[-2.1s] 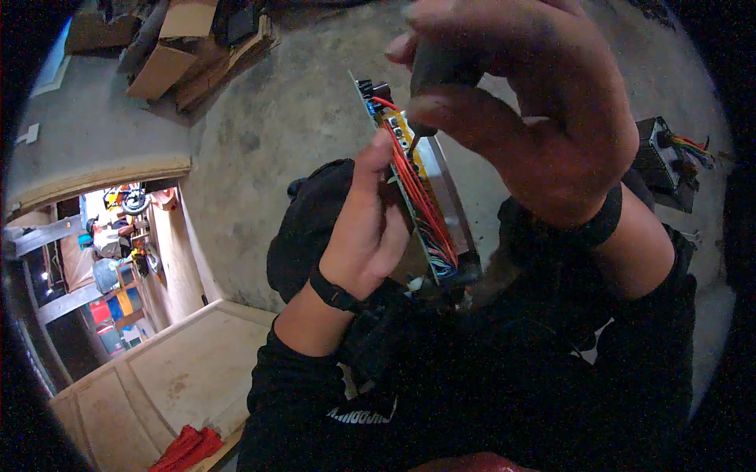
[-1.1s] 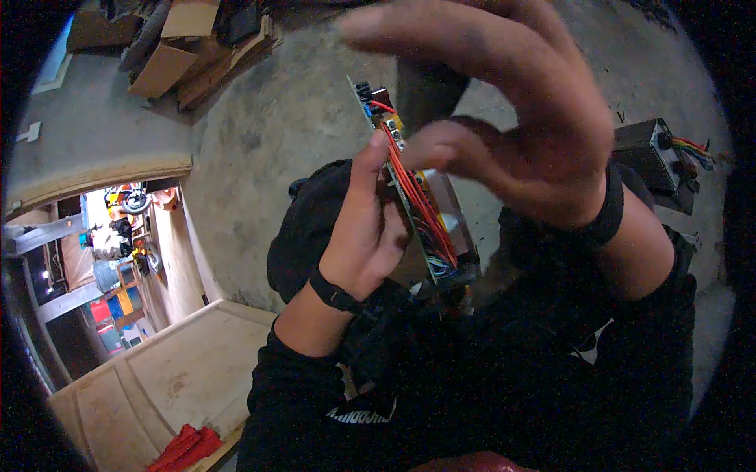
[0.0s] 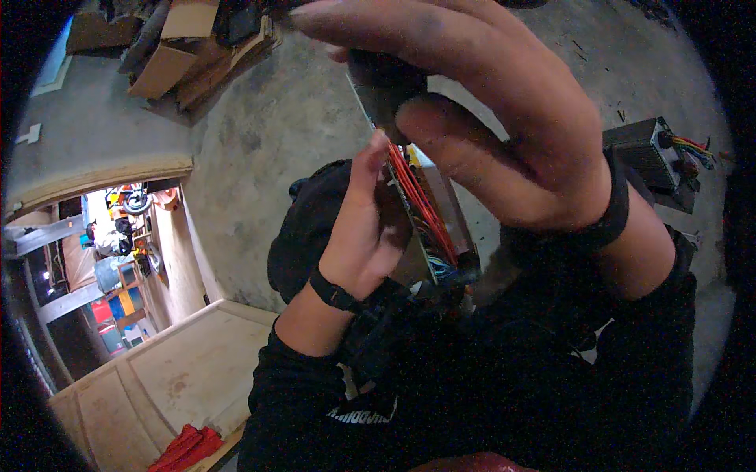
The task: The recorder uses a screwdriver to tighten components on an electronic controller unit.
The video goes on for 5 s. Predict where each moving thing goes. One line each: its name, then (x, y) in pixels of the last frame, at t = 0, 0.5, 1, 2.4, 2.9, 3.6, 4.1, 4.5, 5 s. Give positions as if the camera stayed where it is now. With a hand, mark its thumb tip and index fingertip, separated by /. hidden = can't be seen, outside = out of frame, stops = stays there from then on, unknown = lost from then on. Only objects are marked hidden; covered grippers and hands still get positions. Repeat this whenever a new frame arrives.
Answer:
controller circuit board with metal heat sink and colored wires: (419, 194) (433, 213) (415, 193) (435, 203) (426, 195) (421, 198) (427, 201) (419, 200) (425, 196)
black-handled screwdriver: (387, 94) (413, 123) (400, 103) (409, 117) (401, 94) (380, 110) (400, 98) (406, 100) (389, 133)
left hand: (371, 135)/(411, 134) (380, 147)/(418, 145) (352, 137)/(416, 131) (390, 150)/(433, 147) (377, 147)/(426, 145) (368, 148)/(421, 137) (379, 152)/(428, 150) (382, 149)/(423, 148) (385, 151)/(425, 143)
right hand: (434, 104)/(402, 25) (413, 115)/(356, 41) (443, 127)/(390, 62) (440, 157)/(360, 108) (406, 108)/outside (398, 143)/(353, 55) (379, 135)/(330, 44) (409, 118)/(367, 43) (432, 173)/(330, 61)

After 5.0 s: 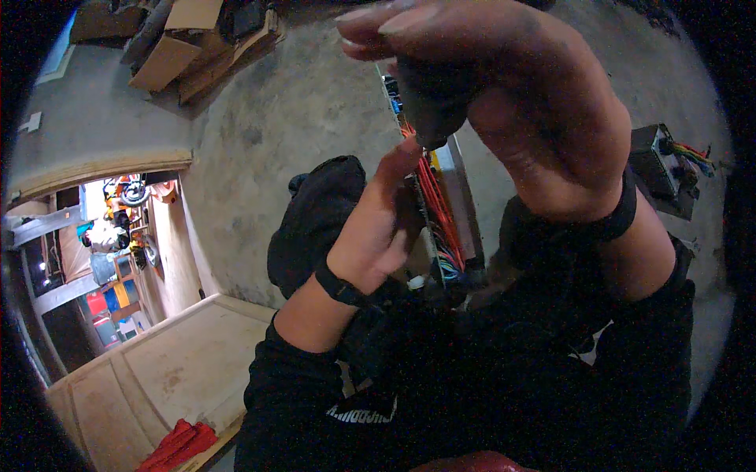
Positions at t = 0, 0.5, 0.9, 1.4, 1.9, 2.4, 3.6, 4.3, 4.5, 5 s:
controller circuit board with metal heat sink and colored wires: (436, 189) (441, 189) (426, 191) (433, 198) (421, 193) (437, 195) (444, 195) (449, 200) (448, 195) (445, 193)
black-handled screwdriver: (433, 104) (457, 96) (435, 106) (450, 102) (480, 112) (414, 90) (431, 73) (448, 96) (459, 94) (442, 76)
left hand: (398, 141)/(436, 136) (409, 136)/(453, 130) (394, 135)/(437, 141) (401, 142)/(436, 144) (387, 133)/(428, 135) (399, 141)/(434, 133) (411, 142)/(454, 146) (420, 150)/(454, 146) stops
right hand: (476, 148)/(373, 27) (471, 123)/(398, 28) (433, 110)/(397, 44) (453, 129)/(410, 48) (500, 121)/(478, 51) (420, 133)/(344, 9) (423, 106)/(365, 20) (430, 111)/(421, 41) (449, 121)/(426, 41) (476, 46)/outside

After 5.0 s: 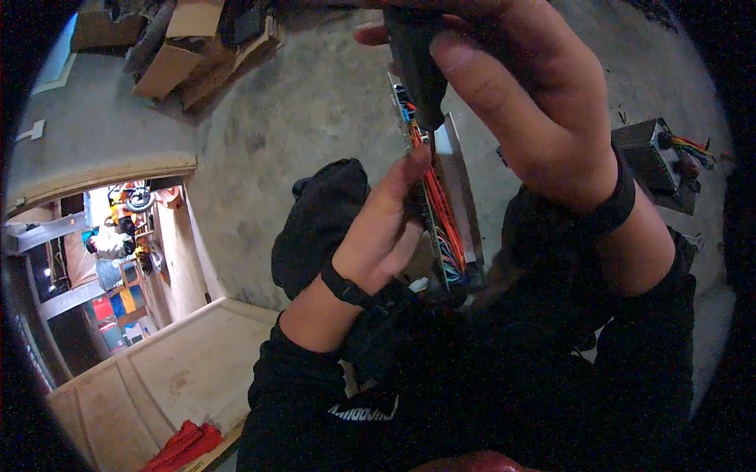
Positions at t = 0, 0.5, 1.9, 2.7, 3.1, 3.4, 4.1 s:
black-handled screwdriver: (422, 80) (419, 120) (441, 93) (395, 89) (413, 87) (426, 92) (413, 73)
left hand: (410, 150)/(443, 150) (403, 145)/(438, 140) (391, 142)/(433, 146) (389, 135)/(424, 139) (388, 144)/(427, 145) (377, 143)/(422, 141) (397, 143)/(441, 146)
right hand: (452, 51)/outside (447, 139)/(393, 68) (400, 126)/(427, 68) (414, 93)/outside (402, 116)/(358, 43) (376, 105)/(351, 27) (385, 95)/outside

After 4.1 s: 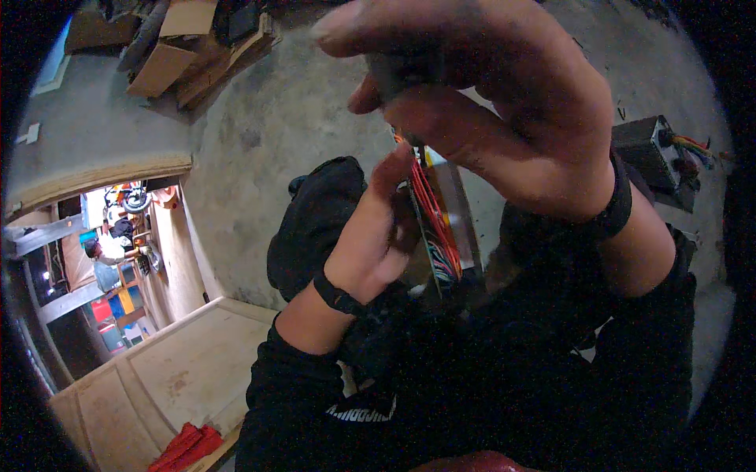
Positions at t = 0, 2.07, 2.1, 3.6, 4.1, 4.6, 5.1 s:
controller circuit board with metal heat sink and colored wires: (431, 194) (417, 193) (421, 192) (435, 200) (441, 197) (433, 193) (445, 204)
black-handled screwdriver: (406, 76) (433, 69) (437, 69) (417, 94) (439, 76) (406, 83) (412, 99)
left hand: (392, 144)/(437, 146) (385, 145)/(429, 146) (385, 145)/(429, 146) (383, 150)/(433, 148) (402, 152)/(434, 144) (402, 138)/(441, 145) (406, 150)/(447, 144)
right hand: (376, 101)/outside (429, 98)/(391, 11) (438, 99)/(391, 11) (406, 132)/(344, 38) (412, 115)/(392, 12) (423, 99)/(328, 22) (399, 143)/(342, 66)

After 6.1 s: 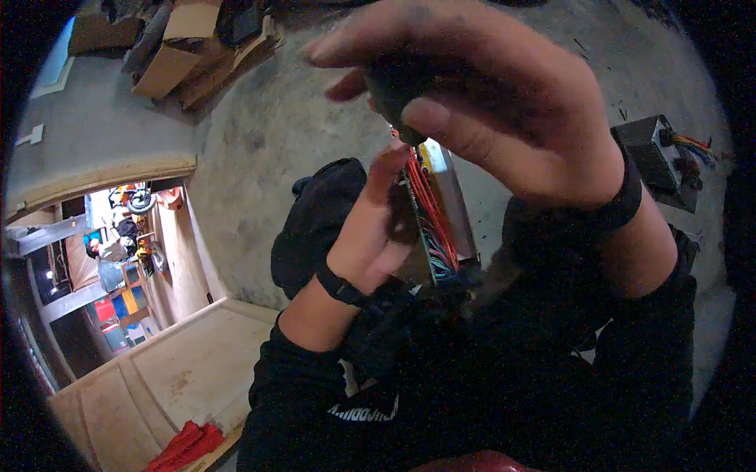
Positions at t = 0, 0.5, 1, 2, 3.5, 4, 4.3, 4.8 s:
controller circuit board with metal heat sink and colored wires: (430, 194) (436, 204) (436, 204) (300, 155) (253, 220) (288, 168) (300, 151) (319, 135)
black-handled screwdriver: (397, 94) (403, 104) (447, 94) (486, 111) hidden (466, 53) (443, 118) (445, 132)
left hand: (388, 143)/(428, 134) (396, 154)/(435, 148) (391, 153)/(434, 152) (215, 153)/(257, 124) (188, 233)/(209, 189) (209, 173)/(255, 110) (220, 166)/(269, 105) (271, 128)/(308, 101)
right hand: (407, 122)/(338, 44) (371, 163)/(318, 66) (397, 123)/(420, 69) (478, 122)/(480, 113) (443, 201)/(442, 193) (440, 46)/(445, 52) (414, 115)/(421, 120) (411, 131)/(414, 132)

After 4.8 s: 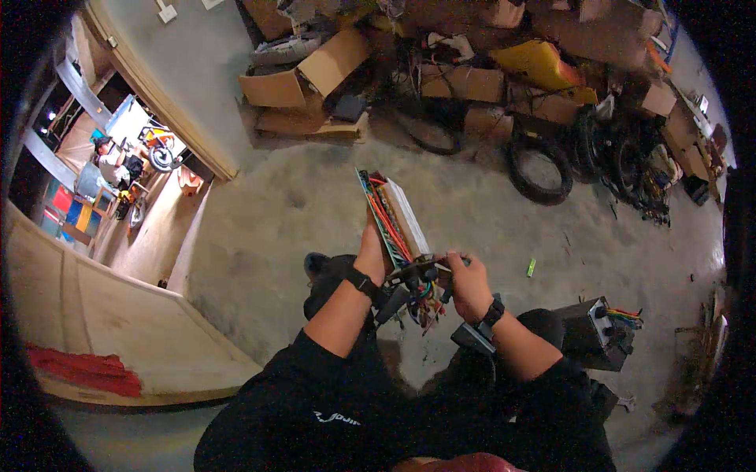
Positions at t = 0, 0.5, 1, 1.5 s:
controller circuit board with metal heat sink and colored wires: (395, 227) (387, 216) (411, 218) (427, 231)
black-handled screwdriver: (464, 262) (456, 255) (460, 289) (500, 227)
left hand: (373, 203)/(399, 203) (373, 198)/(397, 198) (402, 192)/(420, 202) (419, 208)/(436, 213)
right hand: (448, 252)/(445, 255) (441, 248)/(437, 254) (450, 253)/(453, 256) (500, 178)/(501, 185)

